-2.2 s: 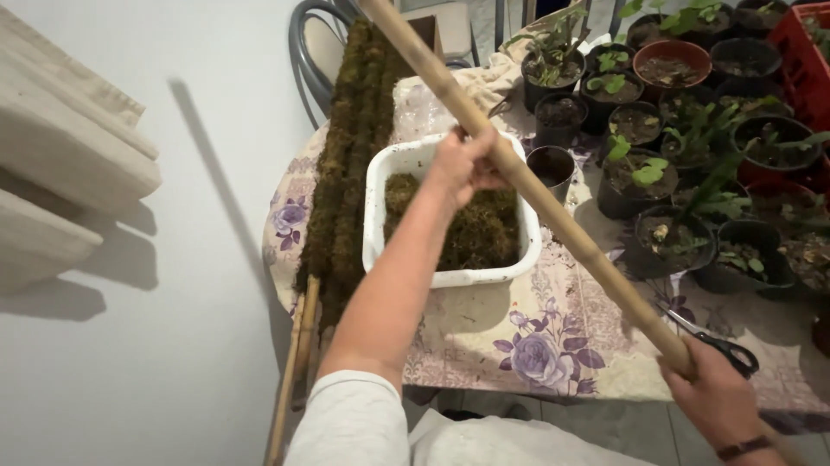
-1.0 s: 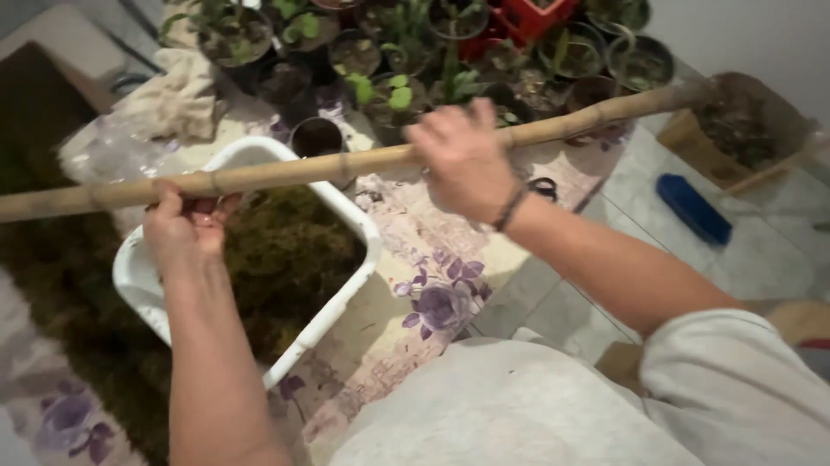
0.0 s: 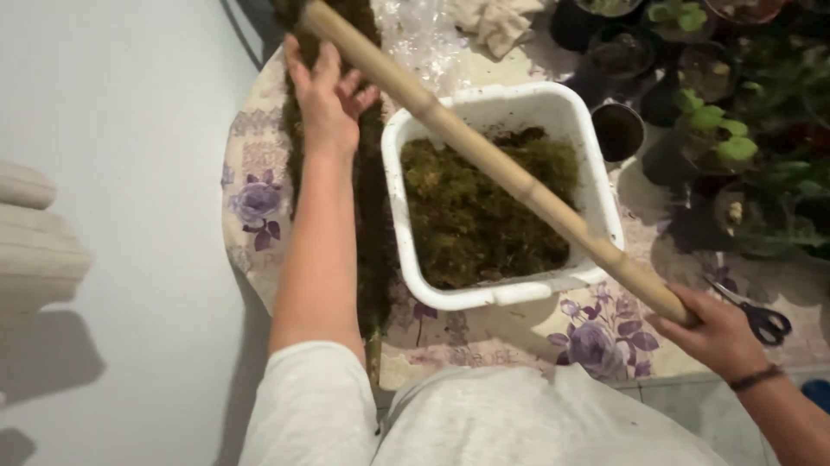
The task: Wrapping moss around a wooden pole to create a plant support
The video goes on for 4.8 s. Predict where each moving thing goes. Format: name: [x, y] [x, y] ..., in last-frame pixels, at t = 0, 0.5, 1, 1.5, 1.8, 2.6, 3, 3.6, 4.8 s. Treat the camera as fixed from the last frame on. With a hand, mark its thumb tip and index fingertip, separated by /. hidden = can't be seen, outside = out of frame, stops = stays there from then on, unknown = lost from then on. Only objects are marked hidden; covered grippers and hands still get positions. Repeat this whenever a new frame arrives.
bamboo pole: [519, 181] [537, 196] [563, 209] [590, 222] [626, 226] [747, 280] [698, 250] [681, 220] [698, 177]
left hand: [327, 48]/[293, 36] [341, 47]/[331, 50] [341, 70]/[335, 74] [361, 88]/[350, 86] [359, 104]/[350, 107] [601, 154]/[596, 164] [542, 100]/[543, 100] [520, 52]/[517, 50] [725, 142]/[725, 80]
right hand: [653, 324]/[662, 286] [672, 327]/[681, 297] [686, 319]/[695, 293] [701, 314]/[718, 286] [747, 296]/[759, 271] [623, 222]/[658, 177] [757, 309]/[778, 299] [784, 337]/[823, 318] [667, 286]/[678, 252]

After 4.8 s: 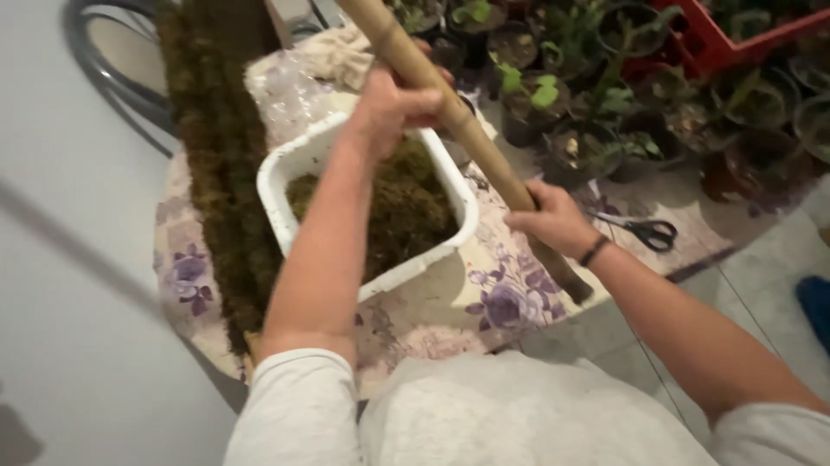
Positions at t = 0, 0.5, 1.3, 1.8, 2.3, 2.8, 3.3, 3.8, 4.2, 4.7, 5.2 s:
bamboo pole: [467, 129] [489, 113] [513, 109] [510, 119] [509, 119] [513, 61] outside [507, 30] [435, 54] [432, 153] [406, 173]
right hand: [506, 226]/[509, 195] [484, 167]/[492, 141] [505, 169]/[501, 145] [493, 175]/[512, 154] [496, 184]/[502, 171] [499, 146]/[498, 105] [503, 120]/[513, 103] [529, 150]/[541, 127] [593, 228]/[596, 207] [472, 155]/[465, 115] [407, 182]/[399, 149]

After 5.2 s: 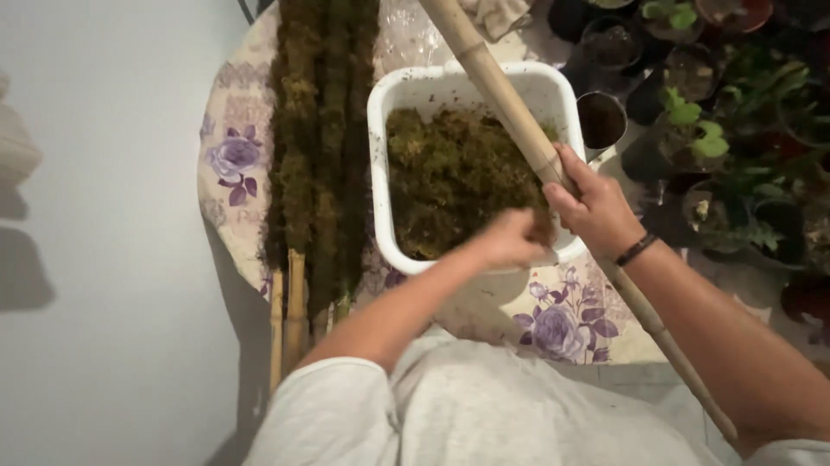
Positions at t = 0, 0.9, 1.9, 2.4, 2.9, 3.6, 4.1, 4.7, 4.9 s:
bamboo pole: [551, 175] [472, 161] [513, 131] [506, 135] [498, 133] [505, 132] [507, 130] [504, 128] [510, 124]
left hand: [556, 251]/[556, 231] [409, 124]/[405, 101] [431, 141]/[418, 106] [425, 156]/[436, 143] [399, 141]/[394, 112] [414, 229]/[433, 210] [440, 129]/[448, 122] [498, 205]/[492, 175] [506, 199]/[507, 168]
right hand: [550, 186]/[554, 145] [535, 218]/[533, 189] [544, 193]/[557, 178] [540, 196]/[557, 175] [531, 196]/[548, 177] [533, 190]/[549, 175] stops

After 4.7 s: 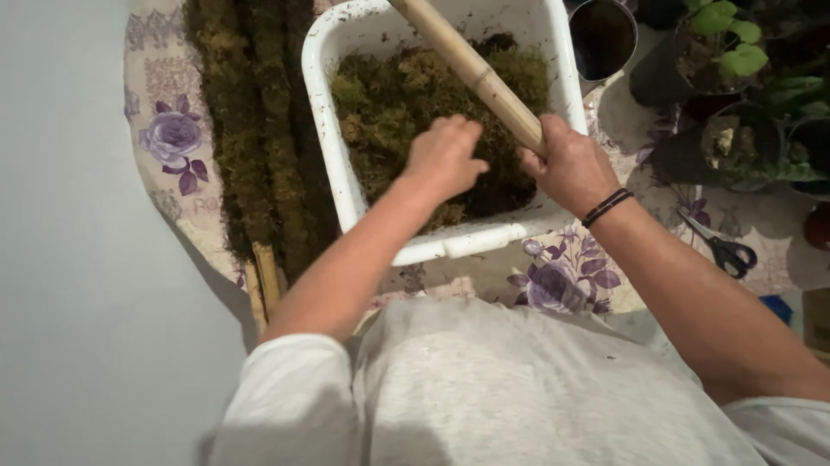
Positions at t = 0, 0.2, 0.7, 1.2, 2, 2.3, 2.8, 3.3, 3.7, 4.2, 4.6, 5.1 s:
bamboo pole: [480, 78] [487, 72] [491, 70] [487, 71] [485, 66] [478, 70] [480, 66] [459, 121] [469, 129] [470, 126] [463, 123] [461, 133]
clump of green moss: [467, 123] [461, 116] [407, 99] [419, 113] [395, 89] [389, 89] [397, 83] [351, 58] [369, 59] [379, 53] [356, 40] [378, 57]
left hand: [479, 174]/[470, 137] [490, 160]/[490, 122] [374, 113]/[370, 83] [368, 138]/[398, 108] [365, 60]/[346, 38] [356, 56]/[350, 35] [368, 53]/[359, 29] [317, 36]/[303, 19] [337, 35]/[334, 9] [378, 56]/[351, 16] [347, 36]/[301, 7] [347, 29]/[358, 43]
right hand: [520, 154]/[539, 133] [523, 152]/[544, 131] [527, 147]/[546, 131] [526, 148]/[544, 126] [526, 148]/[541, 124] [523, 149]/[540, 134] [524, 150]/[540, 132] [517, 180]/[527, 161] [525, 191]/[539, 172] [527, 191]/[542, 172] [522, 191]/[538, 175] [522, 198]/[533, 175]

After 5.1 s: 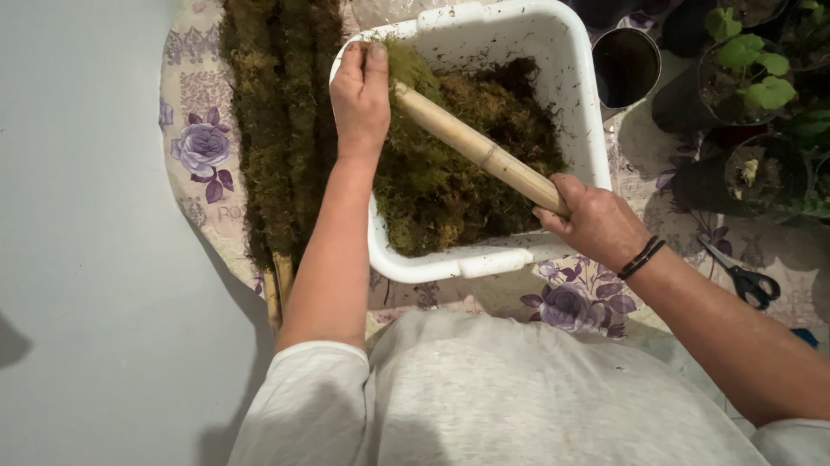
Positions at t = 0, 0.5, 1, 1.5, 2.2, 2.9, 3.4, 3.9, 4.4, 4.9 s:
bamboo pole: [482, 150] [485, 152] [482, 147] [485, 149] [497, 147] [503, 161] [466, 125] stops
clump of green moss: [405, 75] [421, 79] [414, 86] [417, 86] [432, 86] [431, 102] [428, 99] [420, 79] [428, 89] [428, 78]
left hand: [377, 48]/[386, 61] [402, 53]/[406, 47] [385, 37]/[401, 62] [404, 53]/[405, 48] [408, 35]/[414, 45] [414, 46]/[408, 57] [410, 36]/[410, 54] [368, 47]/[390, 16] [391, 34]/[414, 53] [388, 27]/[413, 33]
right hand: [541, 215]/[552, 193] [538, 217]/[558, 207] [525, 204]/[537, 164] [526, 202]/[525, 198] [523, 193]/[534, 187] [525, 183]/[527, 193] [455, 134]/[436, 83] [458, 130]/[453, 74] stops

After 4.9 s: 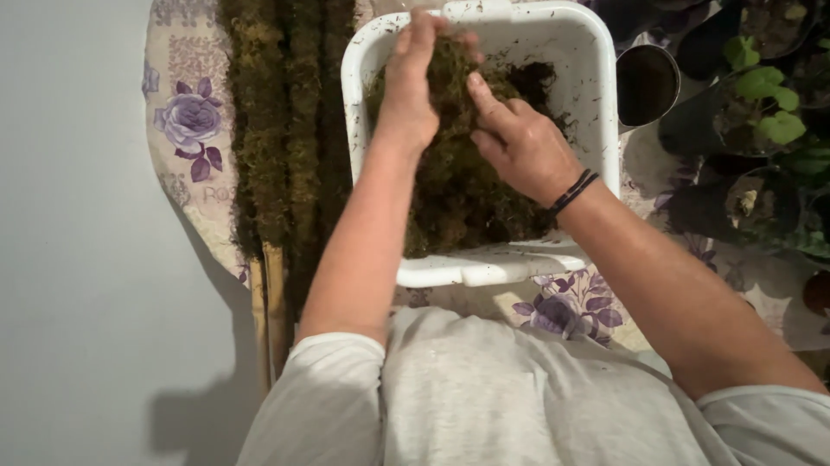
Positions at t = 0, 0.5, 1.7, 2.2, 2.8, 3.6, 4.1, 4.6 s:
bamboo pole: [482, 127] [487, 132] [488, 125] [485, 120] [481, 119] [486, 113] [487, 115] [533, 179]
clump of green moss: [451, 80] [453, 83] [460, 70] [453, 80] [452, 74] [454, 70] [456, 61] [440, 67]
left hand: [421, 23]/[440, 30] [453, 151]/[455, 131] [476, 120]/[451, 76] [427, 115]/[438, 95] [467, 131]/[438, 84] [440, 100]/[439, 91] [458, 70]/[432, 62] [478, 68]/[481, 69]
right hand: [478, 138]/[475, 79] [485, 131]/[484, 68] [486, 123]/[490, 62] [481, 127]/[483, 67] [479, 126]/[480, 67] [483, 123]/[485, 64] [481, 124]/[486, 67] [485, 123]/[471, 92]

